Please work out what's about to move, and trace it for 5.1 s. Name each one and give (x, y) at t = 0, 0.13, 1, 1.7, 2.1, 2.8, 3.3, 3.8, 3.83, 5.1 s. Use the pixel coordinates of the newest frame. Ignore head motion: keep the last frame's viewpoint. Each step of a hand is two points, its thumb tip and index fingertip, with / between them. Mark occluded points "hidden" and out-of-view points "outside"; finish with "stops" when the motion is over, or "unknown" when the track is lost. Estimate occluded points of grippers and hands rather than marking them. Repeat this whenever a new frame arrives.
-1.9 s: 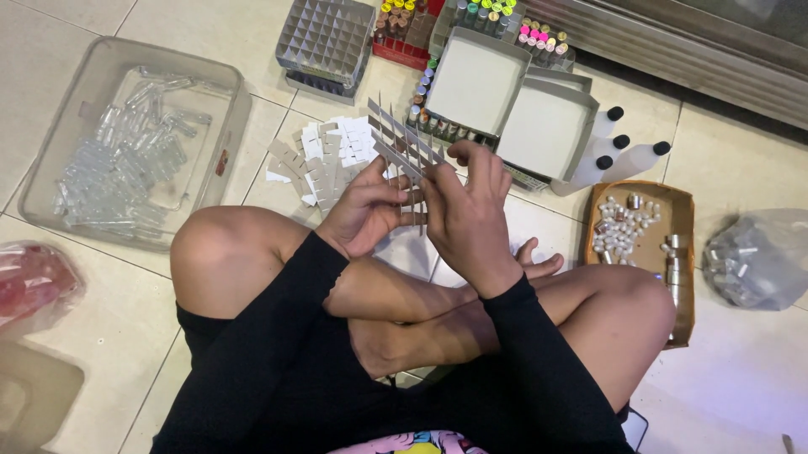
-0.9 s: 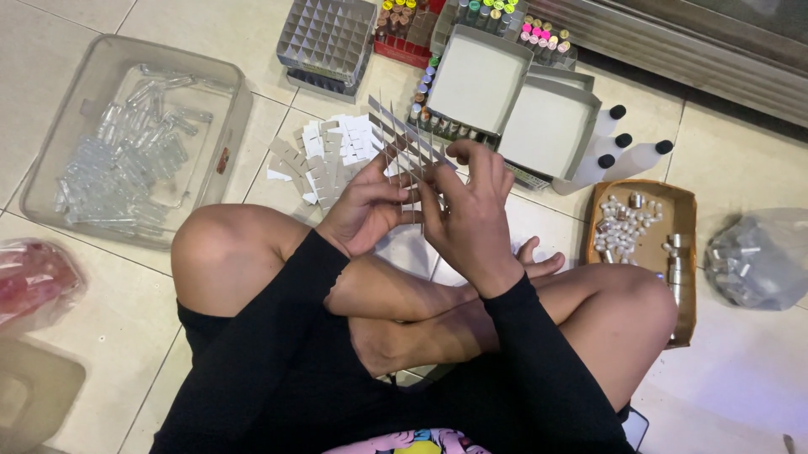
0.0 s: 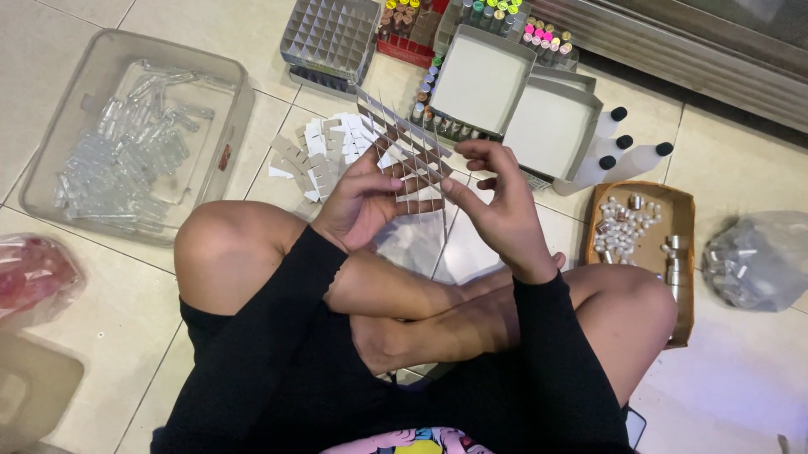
cardboard divider grid: (405, 150) (393, 140) (335, 119) (340, 117) (341, 118) (344, 115) (348, 119) (348, 124) stops
slotted cardboard strip: hidden hidden (426, 234) (435, 234) (429, 235) (433, 229) (433, 225) (434, 199) (434, 199) (444, 167)
left hand: (399, 184)/(403, 130) (384, 175)/(389, 118) (325, 158)/(328, 111) (332, 159)/(334, 106) (335, 160)/(336, 108) (337, 159)/(339, 110) (341, 160)/(342, 115) (343, 163)/(342, 115) (342, 163)/(341, 116) (350, 162)/(349, 115)
right hand: (440, 184)/(458, 144) (468, 154)/(477, 134) (422, 203)/(437, 189) (439, 208)/(456, 199) (432, 211)/(448, 206) (437, 204)/(450, 201) (439, 207)/(453, 202) (445, 200)/(454, 198) (446, 200)/(454, 198) (441, 157)/(450, 129)

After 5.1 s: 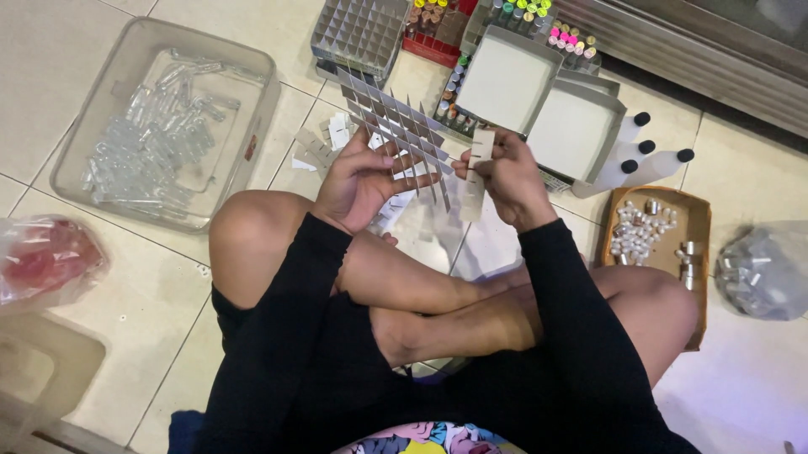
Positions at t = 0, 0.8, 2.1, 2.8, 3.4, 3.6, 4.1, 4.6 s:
slotted cardboard strip: (477, 173) (505, 140) (418, 149) (404, 151) (401, 155) stops
left hand: (392, 166)/(392, 118) (394, 173)/(392, 128) (399, 175)/(398, 128) (403, 179)/(394, 138) (399, 179)/(381, 146) (401, 179)/(381, 147) (400, 179)/(398, 139) (399, 178)/(400, 133)
right hand: (475, 162)/(484, 134) (521, 139)/(511, 121) (450, 177)/(445, 168) (440, 181)/(434, 177) (434, 182)/(429, 176) (432, 180)/(428, 177) (430, 181)/(427, 178) (430, 183)/(430, 184)

